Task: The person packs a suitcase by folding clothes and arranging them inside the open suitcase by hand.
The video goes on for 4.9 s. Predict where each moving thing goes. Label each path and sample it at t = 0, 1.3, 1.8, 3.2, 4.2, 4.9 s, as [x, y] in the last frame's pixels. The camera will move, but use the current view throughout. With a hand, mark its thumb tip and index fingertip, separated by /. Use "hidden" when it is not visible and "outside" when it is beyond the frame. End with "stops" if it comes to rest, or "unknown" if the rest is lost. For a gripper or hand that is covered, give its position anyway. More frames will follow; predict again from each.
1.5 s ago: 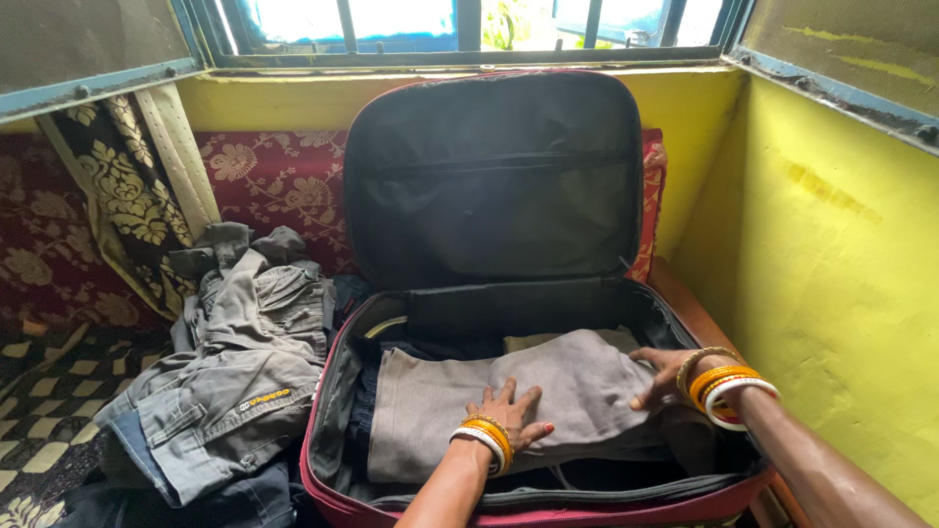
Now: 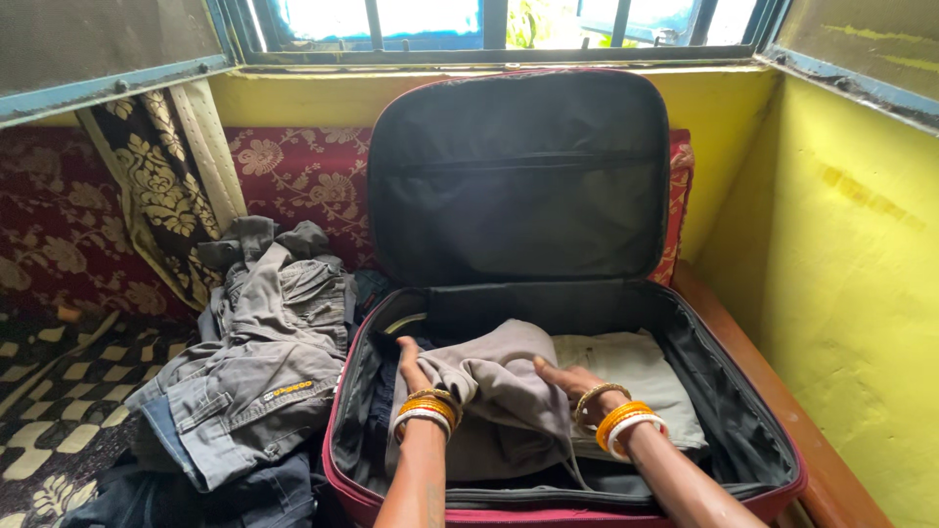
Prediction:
light lavender-grey garment: [484, 399] [517, 406] [520, 404] [531, 402] [521, 403] [533, 391]
left hand: [392, 340]/[426, 357] [485, 385]/[471, 369] [462, 392]/[444, 368] [549, 417]/[533, 367] [532, 467]/[502, 393] [523, 373]/[505, 379]
right hand: [540, 365]/[552, 386] [530, 416]/[525, 374] [531, 432]/[524, 388] [561, 382]/[576, 364] [534, 390]/[579, 366] [536, 370]/[557, 345]

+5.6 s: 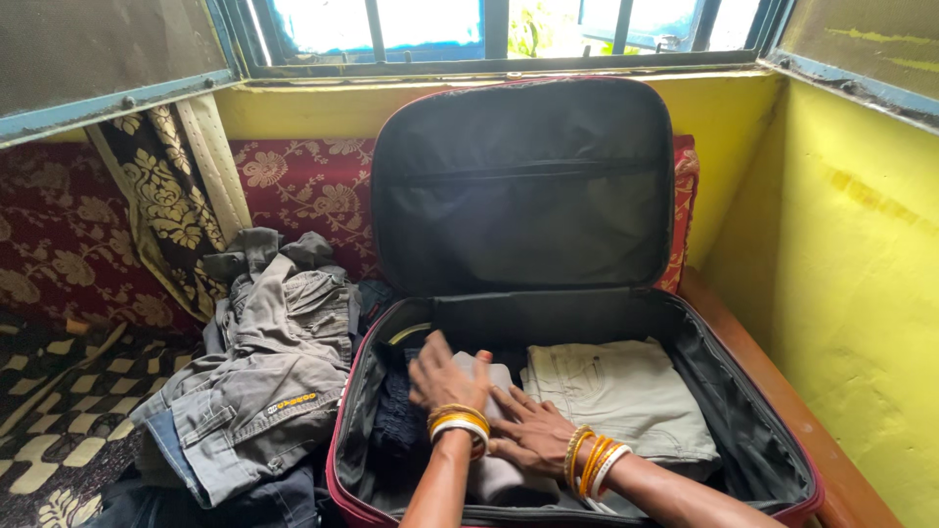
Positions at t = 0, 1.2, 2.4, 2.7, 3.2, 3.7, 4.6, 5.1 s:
light lavender-grey garment: [491, 425] [499, 426] [530, 401] [538, 397] [549, 393] [546, 395] [548, 396] [549, 389]
left hand: [480, 353]/[426, 345] [488, 350]/[468, 340] [492, 462]/[480, 436] [501, 383]/[490, 363] [540, 449]/[527, 370] [537, 445]/[535, 375] [530, 450]/[531, 371] [525, 408]/[532, 370]
right hand: [493, 449]/[481, 416] [507, 382]/[503, 394] [574, 459]/[531, 374] [577, 430]/[538, 368] [563, 406]/[546, 368] [553, 388]/[547, 368] [556, 390]/[552, 366] [560, 369]/[568, 346]

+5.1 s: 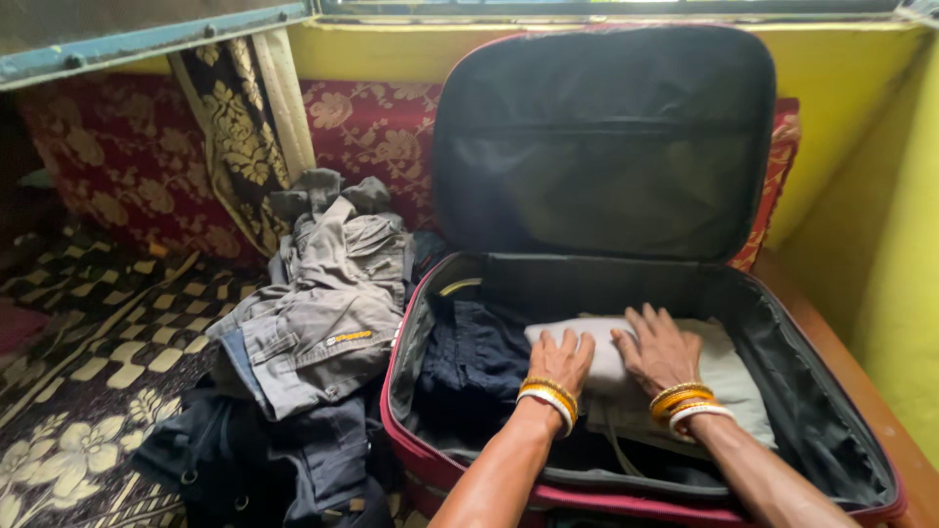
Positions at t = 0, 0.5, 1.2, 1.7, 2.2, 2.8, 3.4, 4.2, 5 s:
light lavender-grey garment: [602, 355] [592, 356] [587, 356] [585, 361] [601, 356] [590, 354] [594, 353] [599, 370] [511, 416]
left hand: [574, 371]/[586, 333] [563, 396]/[574, 335] [568, 396]/[541, 345] [595, 366]/[575, 332] [593, 347]/[546, 322] [589, 354]/[546, 332] [592, 344]/[576, 323] [552, 388]/[567, 342] [507, 401]/[502, 362]
right hand: [616, 336]/[626, 314] [601, 403]/[602, 329] [603, 389]/[597, 337] [601, 362]/[587, 338] [619, 342]/[629, 318] [631, 361]/[610, 336] [596, 342]/[588, 320] [621, 346]/[643, 332] [565, 445]/[532, 395]

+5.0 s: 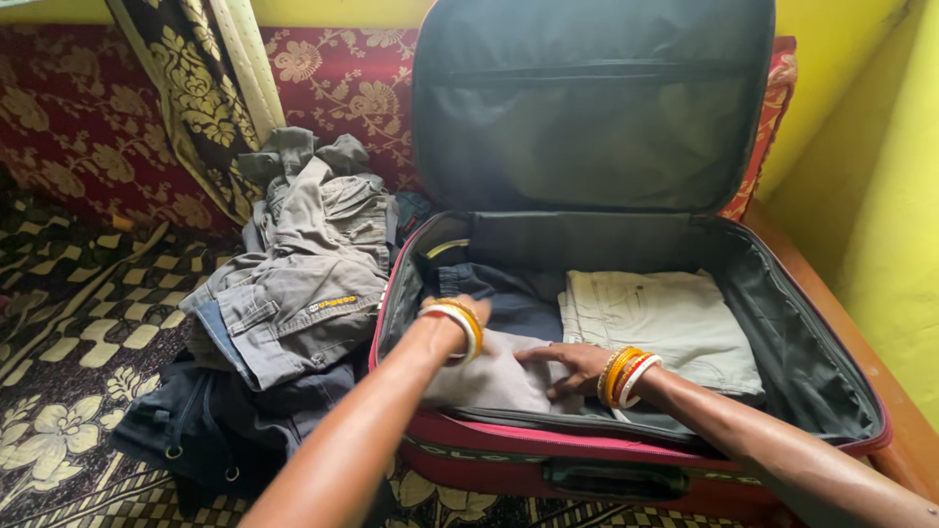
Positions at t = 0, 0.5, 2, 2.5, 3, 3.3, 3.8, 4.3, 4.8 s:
light lavender-grey garment: [491, 375] [483, 372] [465, 377] [464, 367] stops
left hand: [488, 361]/[482, 324] [517, 352]/[502, 317] [493, 307]/[482, 287] [487, 299]/[472, 291] [481, 322]/[463, 292] [495, 321]/[476, 291] [506, 302]/[498, 273] [550, 297]/[539, 278] [623, 315]/[611, 285]
right hand: [547, 401]/[513, 354] [515, 380]/[514, 326] [483, 353]/[483, 319] [483, 349]/[484, 319] [490, 347]/[480, 330] [501, 326]/[502, 293] [502, 350]/[496, 330] [559, 328]/[561, 313] [654, 309]/[662, 299]

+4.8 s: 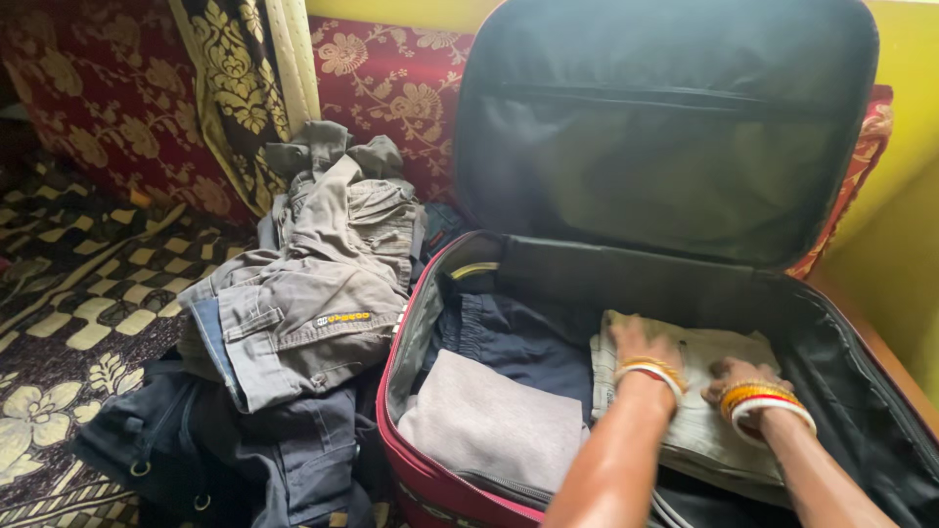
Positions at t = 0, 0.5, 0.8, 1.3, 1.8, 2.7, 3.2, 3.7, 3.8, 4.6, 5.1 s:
left hand: [686, 380]/[672, 340] [729, 418]/[713, 372] [674, 382]/[654, 340] [696, 405]/[691, 365] [688, 377]/[685, 331] [598, 381]/[581, 333] [560, 386]/[541, 347] [555, 369]/[537, 325] [546, 365]/[527, 323] [548, 368]/[526, 329] [538, 394]/[511, 360]
right hand: [719, 375]/[728, 364] [733, 364]/[747, 351] [680, 356]/[690, 333] [687, 374]/[701, 342] [678, 438]/[675, 397] [597, 414]/[627, 365] [573, 372]/[581, 344] [536, 375]/[544, 337] [536, 371]/[541, 336] [541, 424]/[538, 380] [537, 425]/[533, 385]

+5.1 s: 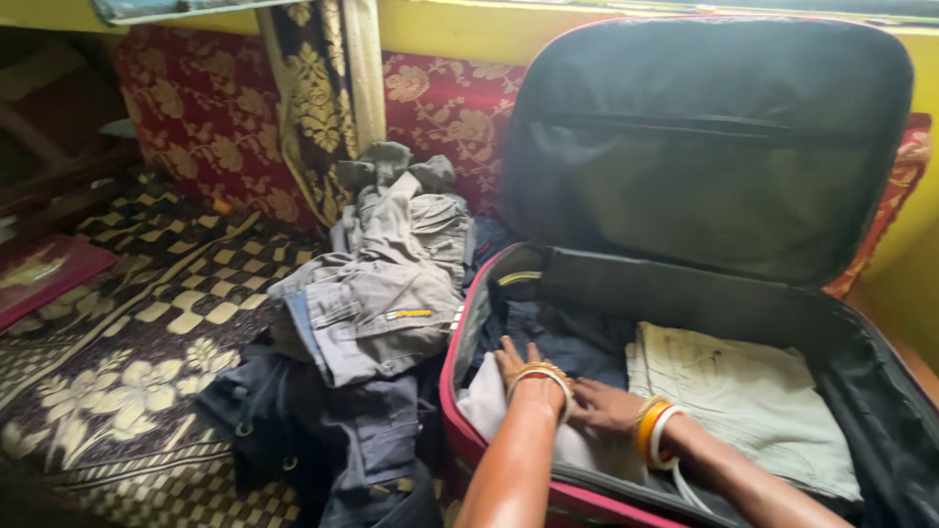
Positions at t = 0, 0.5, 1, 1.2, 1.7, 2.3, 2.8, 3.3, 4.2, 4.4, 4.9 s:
grey cargo pants: [384, 268] [384, 268] [384, 268] [384, 268] [390, 271] [514, 184] [609, 371] [603, 358] [642, 376] [631, 371] [675, 326]
left hand: [571, 385]/[549, 357] [554, 318]/[527, 278] [418, 267]/[380, 232] [395, 270]/[358, 236] [380, 289]/[345, 275] [532, 68]/[505, 78] [637, 286]/[619, 268] [560, 345]/[549, 297] [595, 359]/[590, 334] [582, 376]/[609, 320] [630, 280]/[640, 254]
right hand: [569, 412]/[567, 381] [552, 344]/[549, 319] [418, 312]/[426, 265] [397, 317]/[403, 260] [408, 301]/[420, 269] [617, 103]/[606, 96] [738, 351]/[726, 341] [562, 392]/[577, 322] [714, 368]/[708, 355] [691, 420]/[656, 377] [750, 297]/[717, 260]

